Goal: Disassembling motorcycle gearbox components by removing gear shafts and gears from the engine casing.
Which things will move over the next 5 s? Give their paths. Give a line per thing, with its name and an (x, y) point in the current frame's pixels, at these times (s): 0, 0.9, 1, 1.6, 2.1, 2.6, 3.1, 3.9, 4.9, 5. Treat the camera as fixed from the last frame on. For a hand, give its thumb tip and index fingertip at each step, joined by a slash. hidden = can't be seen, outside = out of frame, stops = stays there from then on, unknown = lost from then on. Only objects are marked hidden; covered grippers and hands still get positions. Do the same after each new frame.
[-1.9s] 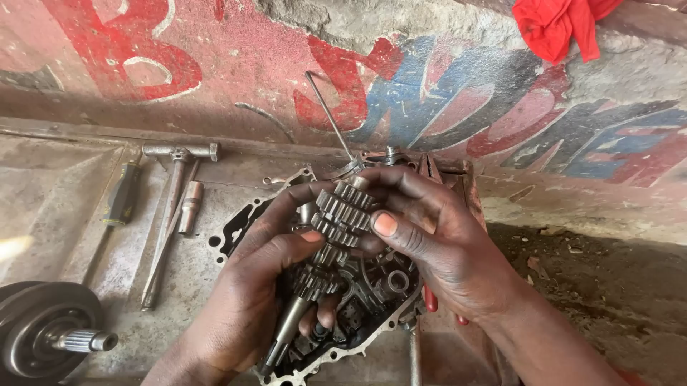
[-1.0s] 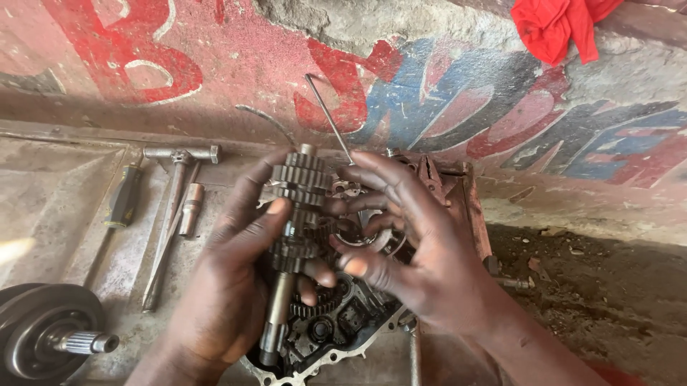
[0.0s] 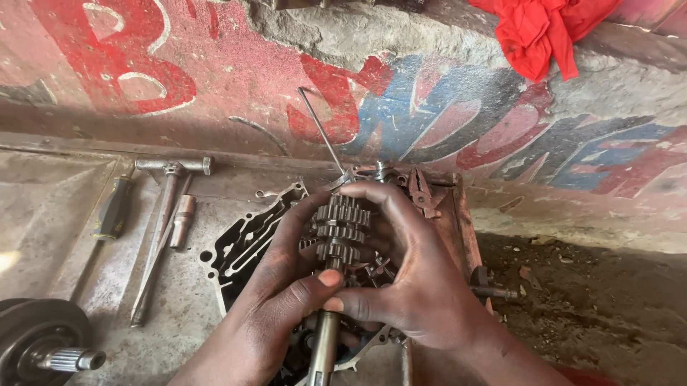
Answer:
long splined shaft with small gears: (335, 268) (385, 241) (390, 236) (383, 235) (384, 235) (394, 230) (398, 231) (405, 254) (405, 228) (404, 225)
short shaft with large gears: (306, 276) (306, 276) (306, 276) (310, 280) (311, 281) (311, 282) (310, 252) (309, 268) (353, 257) (351, 256)
left hand: (333, 268)/(337, 192) (321, 365)/(320, 213) (308, 346)/(322, 216) (287, 334)/(318, 235) (284, 325)/(319, 235) (295, 325)/(316, 231) (321, 318)/(307, 196) (243, 224)/(328, 213) (310, 213)/(380, 216) (301, 207)/(376, 208)
right hand: (326, 301)/(338, 193) (396, 237)/(384, 170) (402, 230)/(388, 165) (394, 223)/(386, 167) (393, 219)/(386, 166) (406, 209)/(387, 166) (408, 209)/(381, 168) (440, 259)/(387, 158) (414, 205)/(364, 167) (410, 200)/(359, 171)

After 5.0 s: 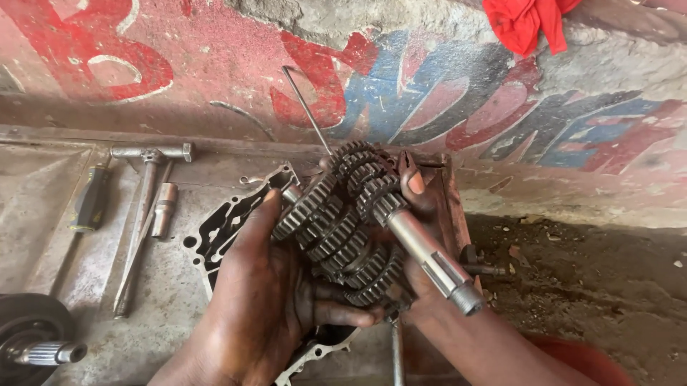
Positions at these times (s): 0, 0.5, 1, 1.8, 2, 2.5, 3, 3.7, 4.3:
long splined shaft with small gears: (391, 208) (399, 200) (359, 217) (339, 263) (336, 265) (329, 270) (328, 276) stops
short shaft with large gears: (338, 241) (347, 231) (303, 231) (280, 251) (279, 256) (281, 264) stops
left hand: (284, 193)/(363, 192) (312, 209)/(301, 172) (269, 187)/(345, 196) (232, 180)/(308, 195) (247, 184)/(310, 205) (250, 190)/(325, 208) (257, 191)/(285, 192) (288, 218)/(286, 186) (276, 227)/(289, 180)
right hand: (396, 182)/(344, 154) (398, 171)/(334, 168) (375, 191)/(319, 180) (330, 294)/(333, 178) (319, 298)/(326, 183) (306, 315)/(320, 191) (301, 310)/(320, 188) (299, 309)/(326, 196) (300, 322)/(333, 203)

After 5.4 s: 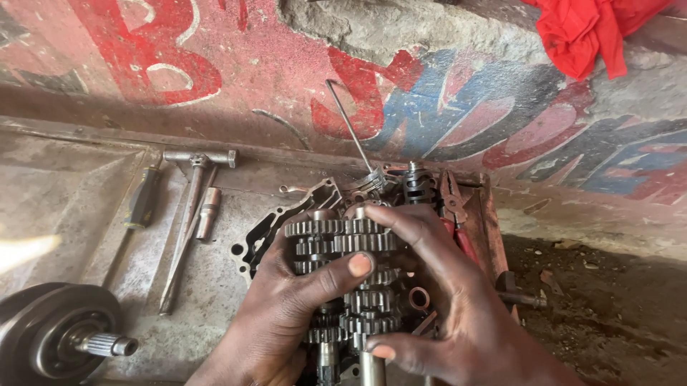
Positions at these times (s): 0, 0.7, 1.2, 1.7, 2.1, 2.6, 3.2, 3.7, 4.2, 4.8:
long splined shaft with small gears: (370, 298) (379, 289) (385, 292) (390, 292) (400, 295) (408, 289) (410, 289) (406, 290) stops
short shaft with large gears: (324, 287) (331, 274) (333, 278) (335, 279) (339, 286) (348, 281) stops
left hand: (356, 267)/(341, 228) (318, 292)/(339, 226) (321, 309)/(337, 208) (319, 307)/(335, 205) (333, 324)/(344, 195) (346, 318)/(352, 186) (348, 309)/(345, 189) (350, 299)/(341, 185) (364, 302)/(342, 187) (357, 307)/(343, 188)
right hand: (353, 369)/(389, 207) (400, 337)/(386, 206) (401, 347)/(388, 210) (408, 342)/(402, 213) (424, 345)/(412, 214) (435, 339)/(416, 206) (435, 340)/(420, 204) (424, 337)/(415, 207) (412, 333)/(406, 208) (407, 333)/(400, 209)

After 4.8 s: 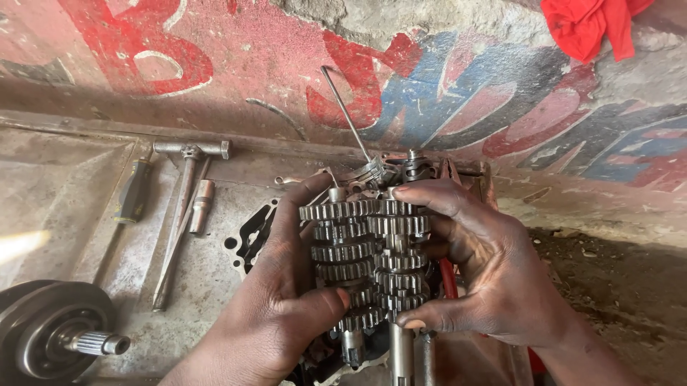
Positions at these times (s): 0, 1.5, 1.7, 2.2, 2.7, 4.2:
long splined shaft with small gears: (400, 280) (404, 278) (406, 276) (406, 273) (406, 275) (408, 269)
left hand: (354, 300)/(338, 176) (347, 274)/(345, 179) (350, 271)/(344, 175) (326, 273)/(336, 179) (333, 278)/(339, 181) (357, 288)/(345, 180)
right hand: (406, 326)/(398, 197) (415, 323)/(407, 192) (415, 321)/(407, 189) (415, 319)/(406, 188) (415, 323)/(405, 190) (418, 309)/(407, 181)

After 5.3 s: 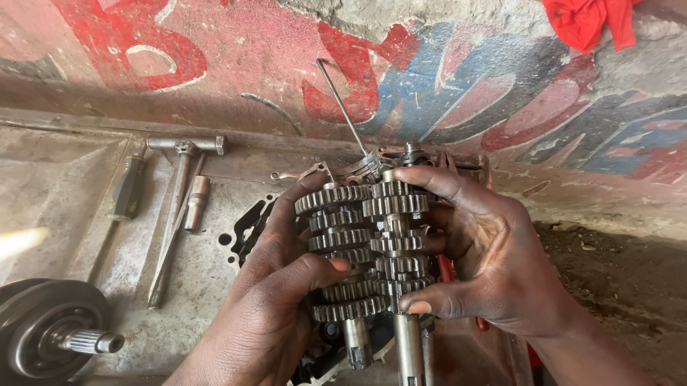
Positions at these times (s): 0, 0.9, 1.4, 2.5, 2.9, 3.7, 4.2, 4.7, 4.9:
long splined shaft with small gears: (400, 265) (396, 265) (401, 253) (400, 248) (399, 252) (398, 256) (402, 252) (407, 252) (408, 255)
left hand: (343, 270)/(327, 174) (324, 265)/(326, 180) (319, 255)/(333, 189) (314, 254)/(335, 185) (312, 256)/(331, 181) (325, 283)/(332, 195) (343, 269)/(331, 171) (345, 261)/(325, 167) (350, 262)/(329, 169)
right hand: (409, 307)/(397, 176) (401, 310)/(392, 179) (411, 292)/(405, 168) (412, 283)/(405, 162) (411, 288)/(402, 166) (411, 295)/(398, 169) (412, 289)/(402, 164) (420, 292)/(411, 161) (416, 298)/(407, 165)

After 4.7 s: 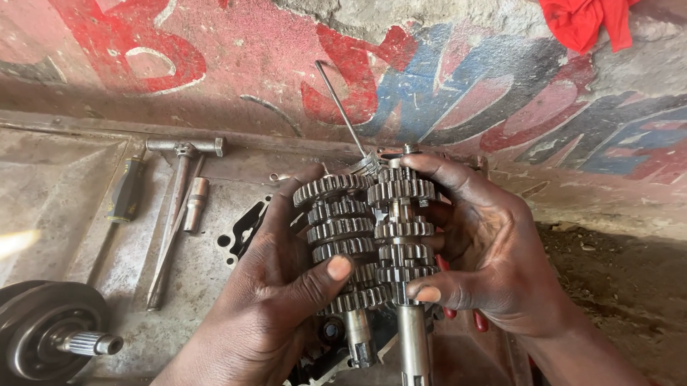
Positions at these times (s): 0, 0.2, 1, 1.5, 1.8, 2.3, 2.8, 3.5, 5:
long splined shaft with small gears: (406, 253) (406, 256) (400, 261) (402, 264) (401, 261) (401, 266) (400, 269) (387, 271) (380, 266)
short shaft with large gears: (345, 249) (346, 250) (339, 258) (343, 261) (343, 260) (344, 262) (342, 263) (331, 267) (328, 265)
left hand: (343, 263)/(323, 169) (348, 264)/(327, 170) (353, 272)/(330, 174) (361, 276)/(330, 180) (365, 271)/(334, 179) (328, 250)/(326, 174) (342, 273)/(331, 173) (372, 264)/(320, 182) (325, 249)/(315, 182)
right hand: (418, 293)/(409, 163) (415, 299)/(406, 167) (408, 303)/(402, 176) (407, 305)/(399, 179) (405, 304)/(397, 175) (406, 314)/(404, 179) (404, 317)/(409, 180) (385, 319)/(391, 190) (380, 318)/(387, 185)

